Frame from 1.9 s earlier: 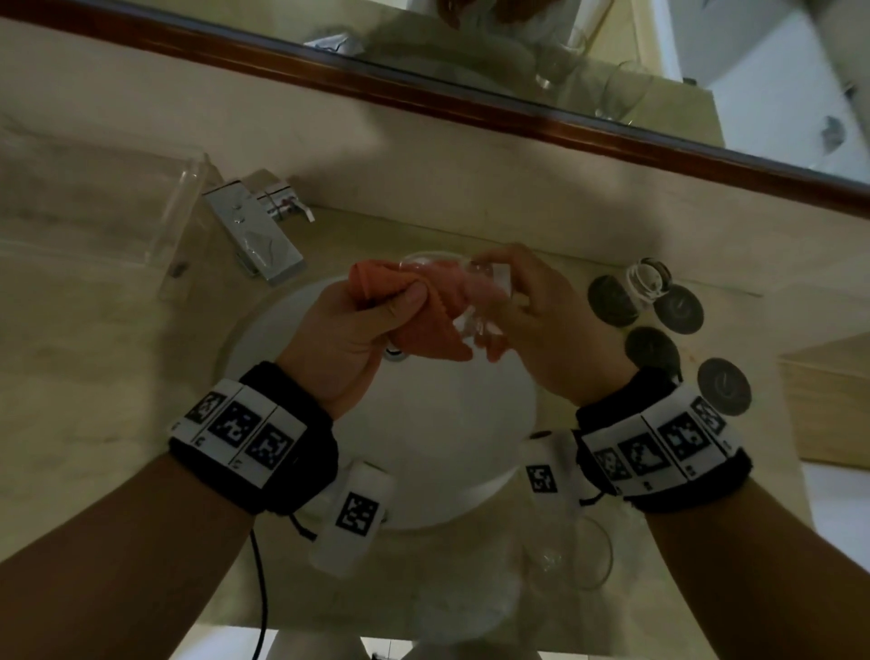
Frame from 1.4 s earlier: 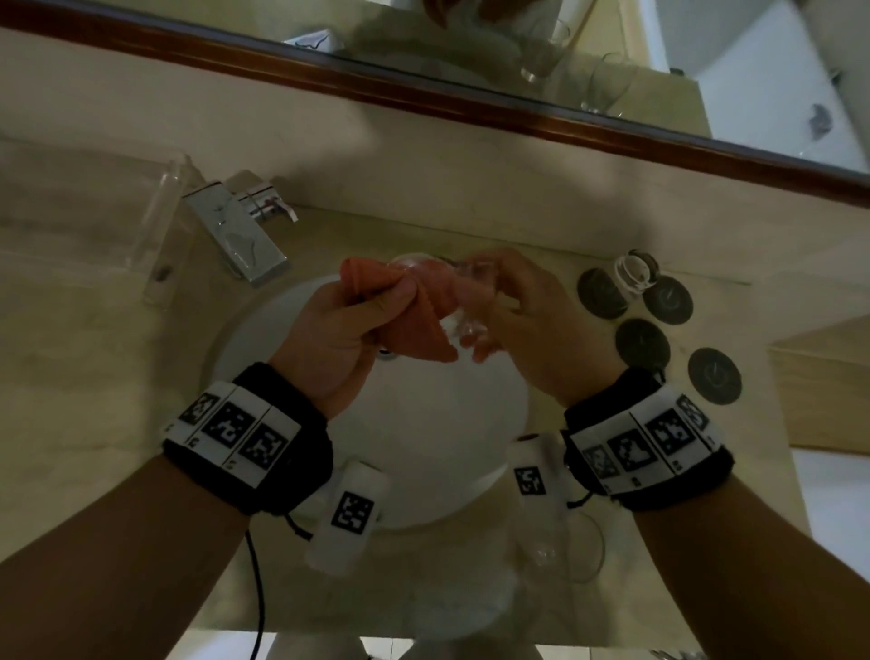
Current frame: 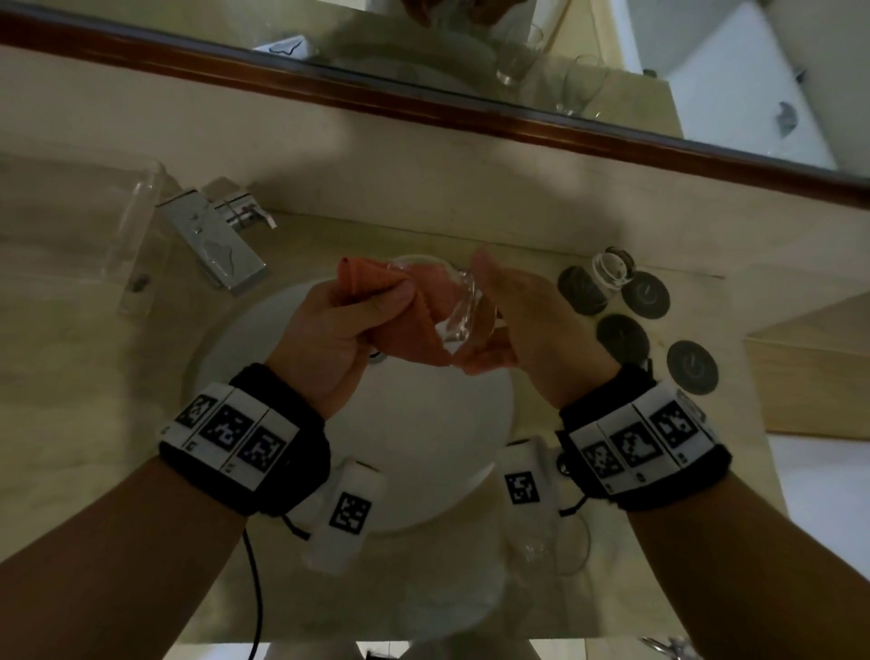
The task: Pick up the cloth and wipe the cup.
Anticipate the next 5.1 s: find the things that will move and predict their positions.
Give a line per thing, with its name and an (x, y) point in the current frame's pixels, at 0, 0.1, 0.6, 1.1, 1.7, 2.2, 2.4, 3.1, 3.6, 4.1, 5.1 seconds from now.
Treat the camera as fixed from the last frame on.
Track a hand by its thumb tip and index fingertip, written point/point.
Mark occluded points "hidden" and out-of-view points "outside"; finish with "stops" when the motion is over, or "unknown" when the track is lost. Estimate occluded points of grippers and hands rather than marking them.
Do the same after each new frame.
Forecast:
orange cloth: (400, 308) (401, 307) (440, 298) (616, 276) (676, 257) (653, 257) (643, 265) (602, 379) (552, 381) (395, 400) (360, 353)
clear drinking glass: (438, 298) (444, 296) (479, 285) (675, 275) (676, 283) (650, 287) (667, 285) stops
clear drinking glass: hidden hidden hidden hidden (662, 468) (662, 468) (662, 468) (646, 480) (691, 423) (470, 384) (431, 351)
left hand: (405, 289)/(424, 293) (408, 290)/(429, 296) (447, 279)/(466, 287) (636, 239)/(625, 240) (685, 241)/(681, 237) (664, 246)/(657, 242) (656, 252)/(646, 247) (587, 376)/(607, 356) (527, 378)/(558, 355) (385, 301)/(488, 339) (362, 387)/(405, 304)
right hand: (468, 259)/(451, 294) (455, 296)/(462, 275) (495, 309)/(512, 271) (696, 285)/(731, 245) (689, 274)/(712, 247) (662, 283)/(684, 254) (673, 298)/(703, 267) (611, 494)/(633, 439) (640, 430)/(698, 362) (420, 418)/(465, 303) (393, 376)/(435, 287)

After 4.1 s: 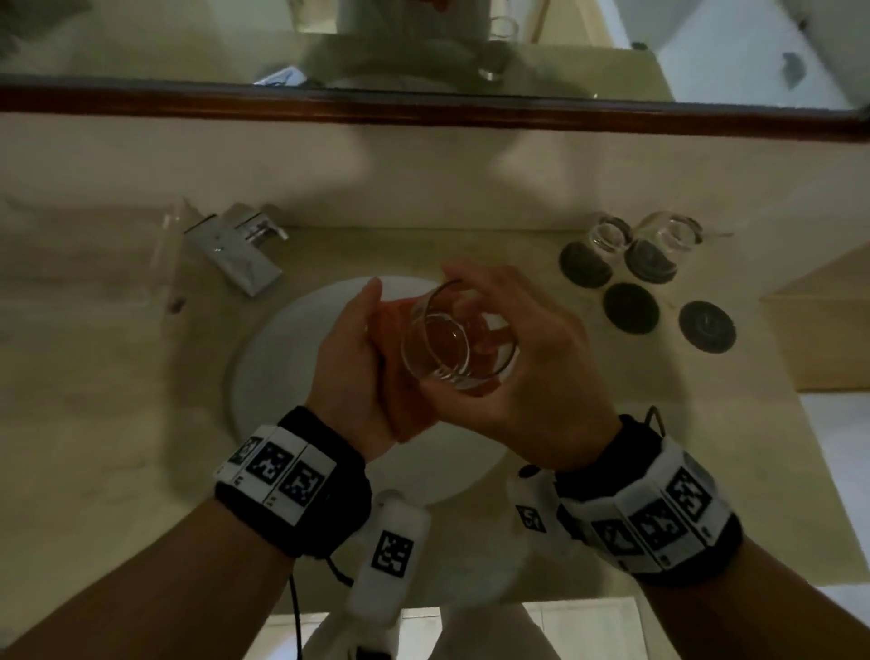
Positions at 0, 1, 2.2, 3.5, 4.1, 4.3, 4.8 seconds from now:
orange cloth: (400, 365) (367, 330) (367, 268) (366, 282) (364, 279) stops
clear drinking glass: (459, 337) (425, 316) (411, 260) (404, 258) stops
left hand: (382, 279)/(475, 300) (370, 357)/(404, 285) (383, 272)/(381, 238) (382, 299)/(374, 253) (384, 293)/(369, 241) (381, 291)/(367, 240) (365, 275)/(367, 243)
right hand: (421, 375)/(450, 269) (396, 344)/(424, 262) (412, 271)/(448, 223) (409, 247)/(411, 225) (401, 239)/(413, 215) (441, 241)/(423, 233) (389, 265)/(406, 204)

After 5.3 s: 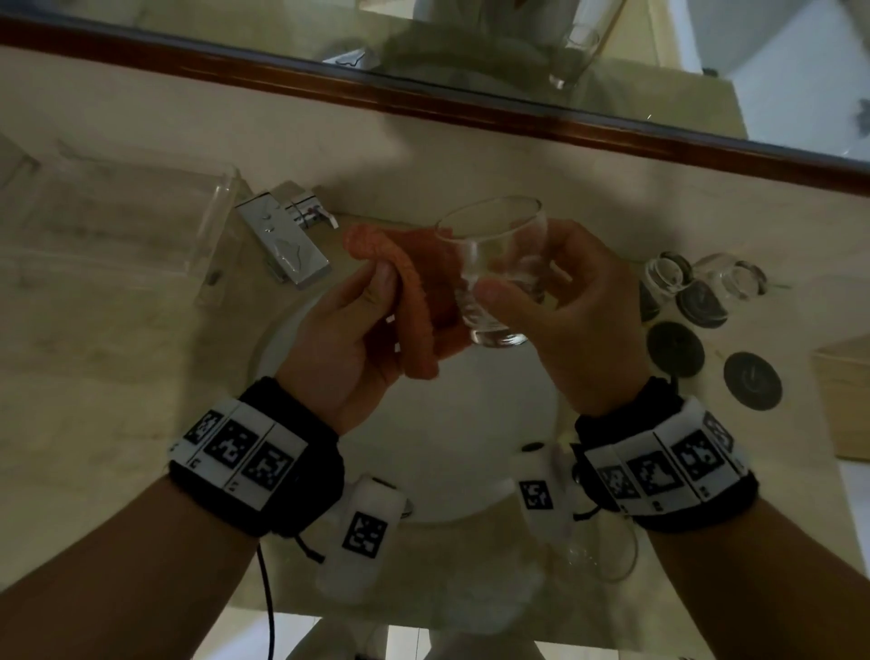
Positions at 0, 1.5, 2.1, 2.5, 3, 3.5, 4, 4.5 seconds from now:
orange cloth: (408, 288) (423, 310) (417, 320) (419, 315) (417, 314) (420, 319) (438, 319) (596, 291)
clear drinking glass: (495, 269) (464, 291) (462, 295) (461, 297) (459, 296) (464, 303) (485, 306) (718, 320)
left hand: (413, 253)/(432, 253) (423, 297)/(443, 296) (415, 303)/(435, 302) (414, 297)/(437, 303) (414, 294)/(435, 303) (414, 298)/(439, 308) (436, 296)/(458, 308) (593, 267)/(609, 279)
right hand: (477, 284)/(506, 244) (459, 292)/(469, 274) (444, 339)/(465, 270) (452, 304)/(462, 281) (453, 312)/(465, 280) (457, 329)/(469, 282) (482, 341)/(500, 292) (712, 326)/(751, 297)

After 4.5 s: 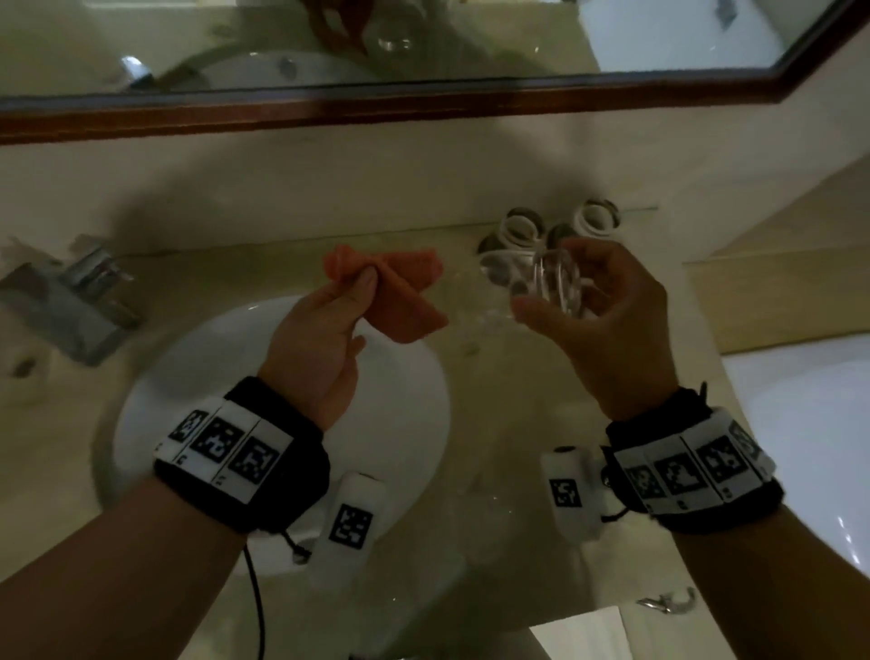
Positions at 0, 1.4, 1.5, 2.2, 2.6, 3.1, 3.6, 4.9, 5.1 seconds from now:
orange cloth: (394, 288) (491, 338) (482, 351) (360, 446) (273, 444) (238, 407) (209, 407) (146, 346) (170, 340)
clear drinking glass: (533, 283) (565, 288) stops
clear drinking glass: (489, 524) (489, 524) (489, 524) (472, 515) (314, 409) (296, 378) (211, 409) (220, 313) (224, 317)
left hand: (373, 267)/(413, 269) (479, 332)/(495, 315) (469, 347)/(486, 331) (318, 438)/(363, 409) (254, 386)/(309, 384) (204, 372)/(254, 361) (168, 362)/(239, 355) (137, 331)/(186, 287) (155, 330)/(199, 291)
right hand: (513, 297)/(557, 251) (550, 374)/(573, 323) (534, 421)/(547, 366) (435, 556)/(472, 456) (276, 466)/(294, 349) (259, 430)/(262, 323) (172, 464)/(180, 348) (208, 291)/(225, 254) (231, 290)/(235, 280)

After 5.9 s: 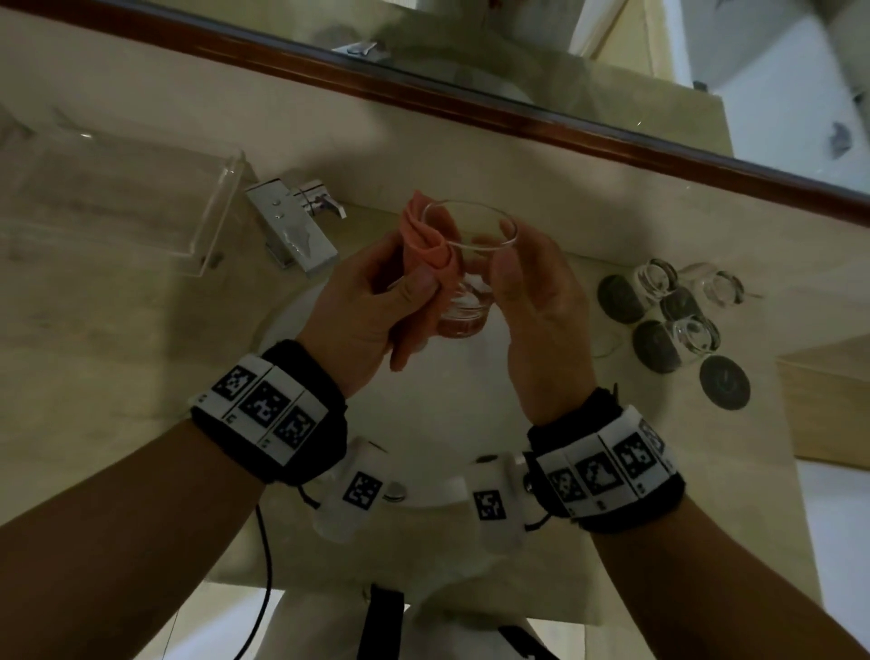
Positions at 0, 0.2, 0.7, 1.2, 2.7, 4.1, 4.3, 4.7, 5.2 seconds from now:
orange cloth: (424, 272) (420, 271) (409, 291) (410, 249) (378, 220) (405, 233) (415, 230) (418, 225) (425, 222)
clear drinking glass: (466, 267) (462, 267) (454, 312) (456, 270) (508, 207) (460, 223) (474, 222) (484, 215) (488, 213)
left hand: (444, 256)/(454, 230) (438, 256)/(450, 227) (413, 306)/(441, 253) (418, 247)/(440, 196) (357, 156)/(463, 166) (403, 201)/(448, 218) (416, 207)/(456, 216) (419, 201)/(464, 207) (421, 196)/(465, 207)
right hand: (496, 249)/(497, 230) (476, 254)/(490, 237) (497, 271)/(500, 248) (511, 234)/(522, 184) (472, 271)/(524, 108) (469, 286)/(476, 198) (494, 184)/(502, 178) (471, 211)/(505, 173) (501, 177)/(509, 184)

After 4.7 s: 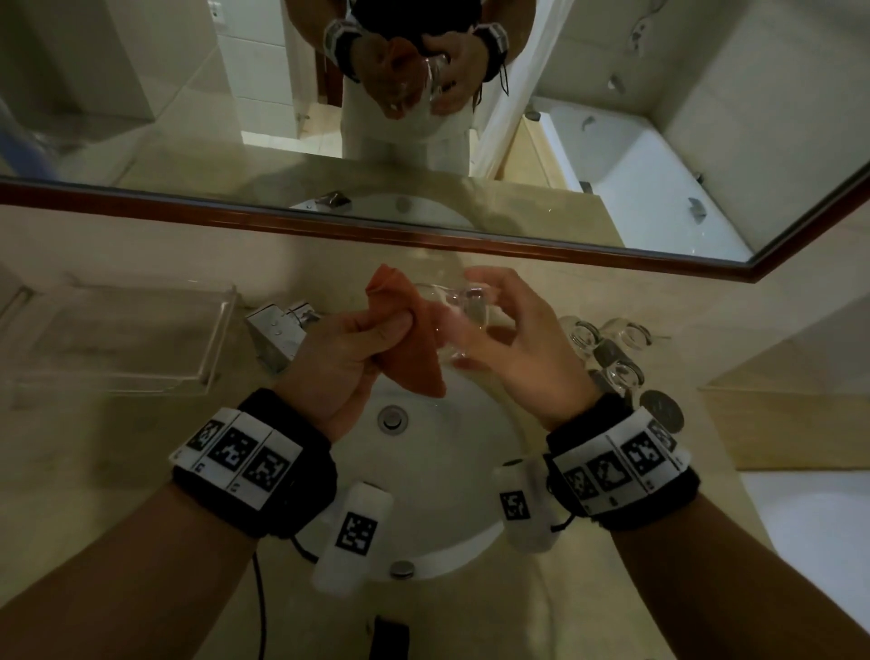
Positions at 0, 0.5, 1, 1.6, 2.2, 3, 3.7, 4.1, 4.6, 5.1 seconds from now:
orange cloth: (406, 329) (410, 326) (404, 326) (422, 349) (532, 385) (677, 412) (647, 413) (571, 401) (279, 373) (147, 334)
clear drinking glass: (451, 321) (453, 320) (446, 319) (469, 341) (589, 380) (739, 396) (696, 393) (721, 376) hidden hidden
left hand: (406, 314)/(434, 314) (406, 312)/(434, 312) (398, 309)/(427, 313) (414, 327)/(451, 335) (539, 369)/(551, 372) (668, 402)/(680, 392) (652, 413)/(651, 407) (586, 408)/(586, 389) (263, 398)/(259, 374) (99, 351)/(108, 314)
right hand: (441, 317)/(456, 289) (455, 294)/(459, 293) (451, 296)/(456, 294) (450, 360)/(469, 325) (581, 386)/(588, 372) (704, 412)/(724, 380) (671, 410)/(693, 379) (593, 377)/(579, 371) (291, 361)/(299, 355) (182, 334)/(182, 295)

